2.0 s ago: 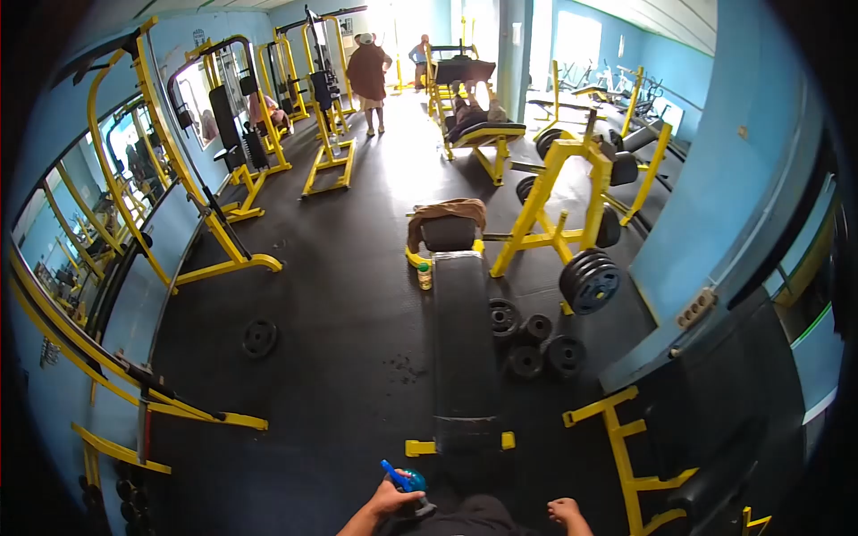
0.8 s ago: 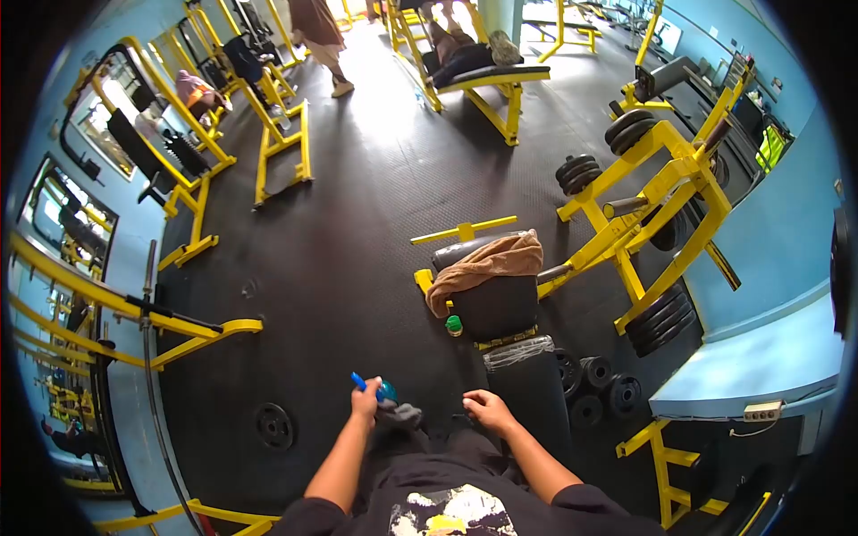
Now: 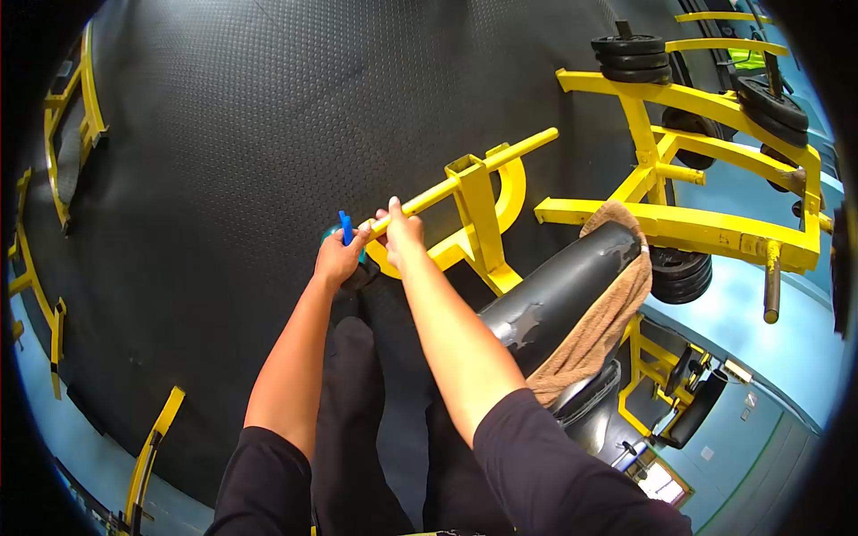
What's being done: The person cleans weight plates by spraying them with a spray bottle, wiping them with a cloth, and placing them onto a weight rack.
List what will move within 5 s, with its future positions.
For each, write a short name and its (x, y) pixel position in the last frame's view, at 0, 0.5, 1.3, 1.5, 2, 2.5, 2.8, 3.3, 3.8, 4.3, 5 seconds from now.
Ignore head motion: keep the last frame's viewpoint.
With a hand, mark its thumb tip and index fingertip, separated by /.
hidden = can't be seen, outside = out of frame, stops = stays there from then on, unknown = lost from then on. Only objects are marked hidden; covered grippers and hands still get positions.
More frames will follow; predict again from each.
blue spray bottle: (343, 239) (344, 253) (366, 405) (458, 469) outside outside (604, 525) (635, 496) (666, 467) (681, 443) (669, 413)
grey and blue cloth: (359, 272) (353, 289) (386, 450) (456, 516) outside outside outside (635, 506) (664, 454) (681, 428) (690, 387)
black padded bench with yellow frame: (570, 368) (562, 379) (555, 384) stops
left hand: (367, 227)/(360, 235) (362, 242)/(354, 252) (405, 411)/(386, 416) (493, 489)/(476, 487) outside outside outside/(617, 524) (641, 506)/(649, 493) (678, 475)/(680, 459) (691, 445)/(696, 441) (684, 412)/(678, 409)
right hand: (393, 199)/(383, 210) (385, 210)/(380, 219) (461, 507)/(455, 493) (484, 529)/(478, 522) outside outside outside (636, 508)/(639, 502) (664, 456)/(660, 453) (681, 432)/(678, 428) (690, 390)/(690, 382)

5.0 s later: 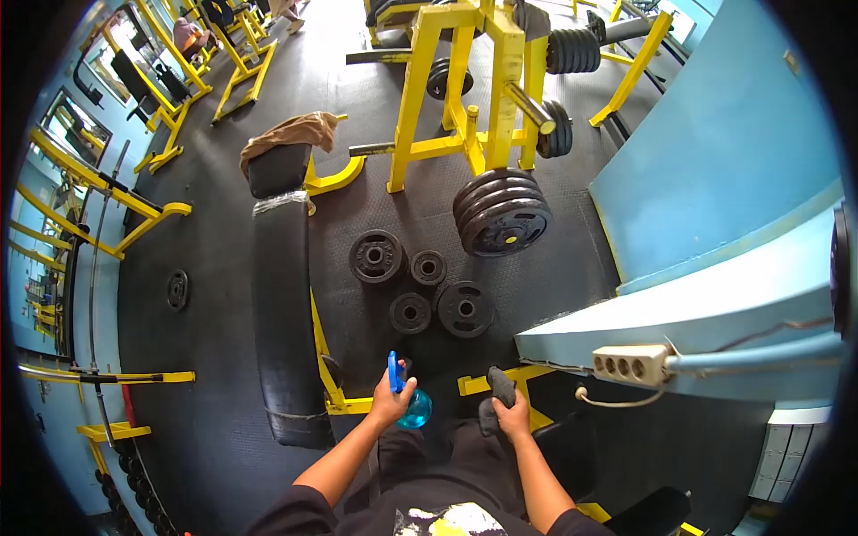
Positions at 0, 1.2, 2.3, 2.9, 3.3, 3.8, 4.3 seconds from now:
blue spray bottle: (409, 399) (434, 343) (443, 355) (434, 351) stops
grey and blue cloth: (496, 398) (504, 309) (508, 306) (500, 315) (508, 327) (476, 311) (466, 304)
left hand: (414, 381)/(401, 364) (449, 329)/(445, 322) (451, 356)/(448, 339) (430, 364)/(432, 341) (443, 314)/(440, 295) (421, 297)/(415, 282) (415, 292)/(408, 278)
right hand: (492, 400)/(503, 391) (511, 310)/(514, 307) (515, 306)/(521, 302) (514, 318)/(518, 313) (518, 326)/(524, 326) (461, 321)/(481, 307) (442, 302)/(460, 286)

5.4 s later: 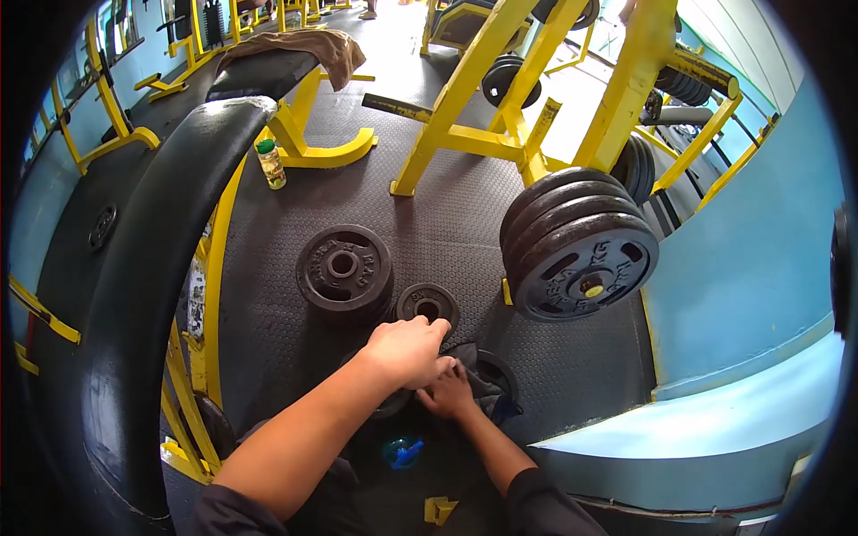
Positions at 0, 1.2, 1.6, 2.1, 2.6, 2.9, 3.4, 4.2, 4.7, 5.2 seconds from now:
blue spray bottle: (401, 453) (401, 453) (401, 453) (401, 453) (485, 463) (525, 428) stops
grey and blue cloth: (475, 382) (488, 382) (482, 390) (551, 429) (604, 486) (628, 491) (615, 473) (603, 490) (574, 473) (508, 353)
large black weight plate: (476, 386) (476, 386) (476, 386) (476, 386) (476, 386) (476, 386) (476, 386) (486, 418) (459, 396) (455, 376)
left hand: (450, 364)/(440, 330) (450, 364)/(443, 336) (453, 368)/(449, 335) (438, 465)/(428, 430) (502, 467)/(505, 448) (541, 431)/(541, 411) (472, 455)/(473, 438) (503, 465)/(483, 441) (480, 365)/(478, 396) (465, 351)/(460, 382)
right hand: (420, 396)/(419, 373) (434, 365)/(446, 347) (448, 438)/(437, 414) (524, 443)/(528, 425) (583, 479)/(575, 475) (584, 487)/(575, 483) (575, 473)/(565, 468) (569, 479)/(563, 469) (485, 467)/(508, 432) (488, 347)/(488, 338)

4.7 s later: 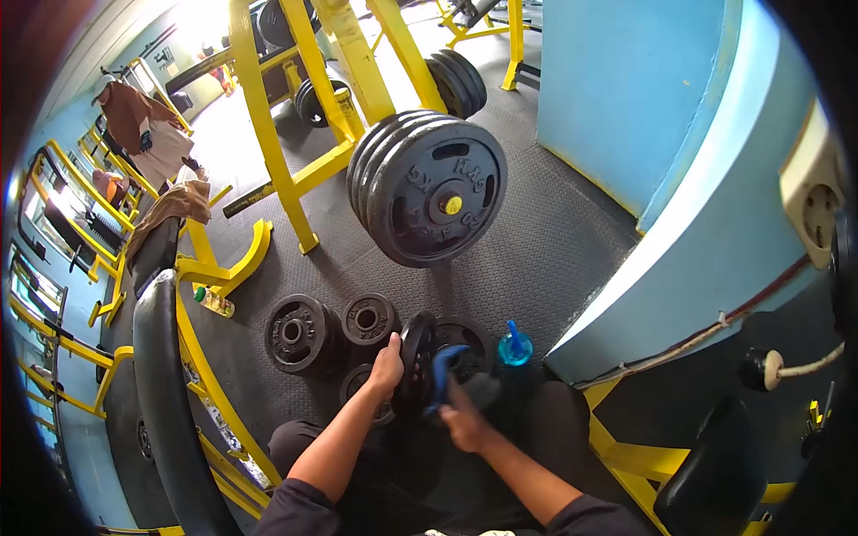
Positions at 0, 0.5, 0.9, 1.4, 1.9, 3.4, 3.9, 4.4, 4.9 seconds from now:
grey and blue cloth: (460, 379) (409, 308) (412, 357) (388, 332) (399, 330) (425, 407) (388, 389) hidden hidden
large black weight plate: (417, 364) (402, 351) (393, 359) (399, 355) (397, 353) (418, 353) (442, 441) hidden hidden
left hand: (394, 333)/(417, 356) (376, 330)/(398, 354) (351, 332)/(378, 347) (365, 328)/(387, 338) (366, 329)/(388, 335) (434, 353)/(426, 355) (419, 467)/(409, 460) unknown
right hand: (442, 410)/(444, 370) (412, 312)/(412, 305) (415, 374)/(421, 362) (387, 361)/(389, 337) (396, 354)/(397, 334) (445, 389)/(441, 396) (484, 463)/(450, 472) (188, 355)/(160, 368) unknown

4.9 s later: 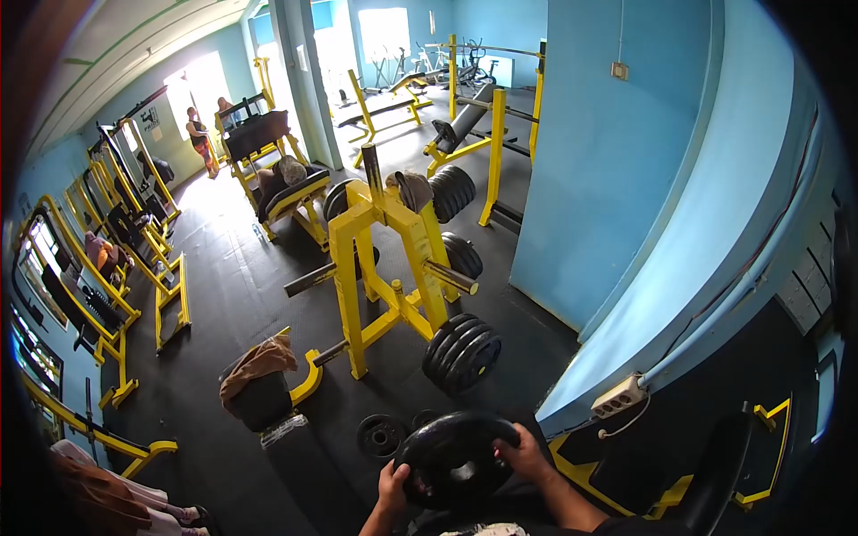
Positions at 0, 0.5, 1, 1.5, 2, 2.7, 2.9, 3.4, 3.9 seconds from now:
large black weight plate: (457, 460) (480, 350) (482, 277) (472, 277) (455, 272) (434, 264) (429, 260) (431, 267) (431, 267)
left hand: (406, 464)/(417, 465) (437, 359)/(445, 364) (442, 283)/(459, 295) (439, 282)/(452, 300) (424, 280)/(433, 295) (404, 271)/(414, 282) (395, 265)/(407, 275) (399, 323)/(408, 326) (393, 478)/(393, 484)
right hand: (494, 445)/(498, 439) (518, 319)/(511, 331) (512, 246)/(500, 263) (494, 253)/(485, 266) (477, 245)/(469, 260) (456, 239)/(449, 253) (453, 236)/(446, 250) (476, 272)/(471, 284) (527, 392)/(523, 407)

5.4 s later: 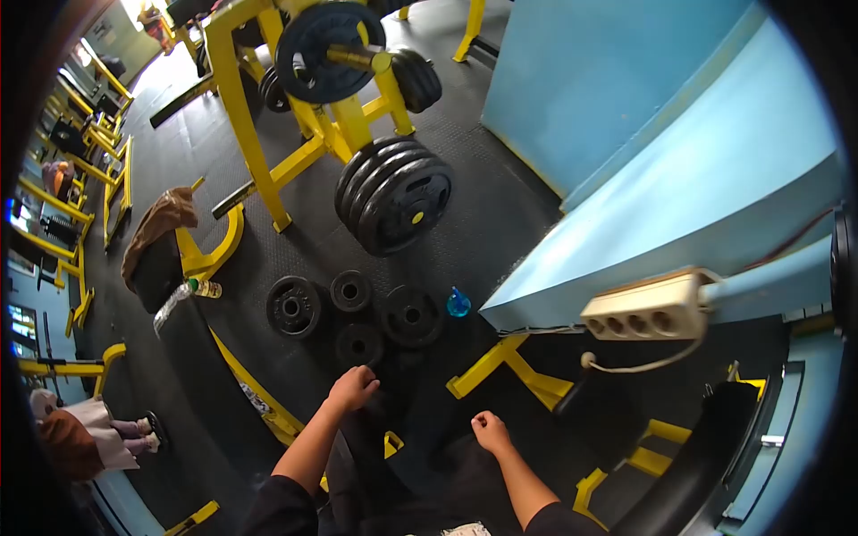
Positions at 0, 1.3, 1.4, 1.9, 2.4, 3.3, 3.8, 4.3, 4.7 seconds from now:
blue spray bottle: (459, 303) (454, 336) (450, 351) (440, 371) (443, 373) (459, 336) stops
grey and blue cloth: hidden hidden hidden (416, 377) (416, 377) (413, 361) (432, 366) (447, 350) (429, 337)
left hand: (376, 381)/(369, 377) (417, 366)/(411, 350) (420, 366)/(414, 350) (410, 362)/(402, 347) (411, 366)/(403, 352) (411, 366)/(407, 362) (433, 364)/(431, 351) (396, 338)/(387, 320) (387, 337)/(377, 318)
right hand: (473, 421)/(477, 419) (454, 333)/(466, 323) (451, 346)/(458, 333) (433, 355)/(431, 352) (434, 358)/(436, 355) (460, 340)/(464, 333) (423, 382)/(432, 356) (452, 341)/(447, 335) (409, 353)/(412, 332)

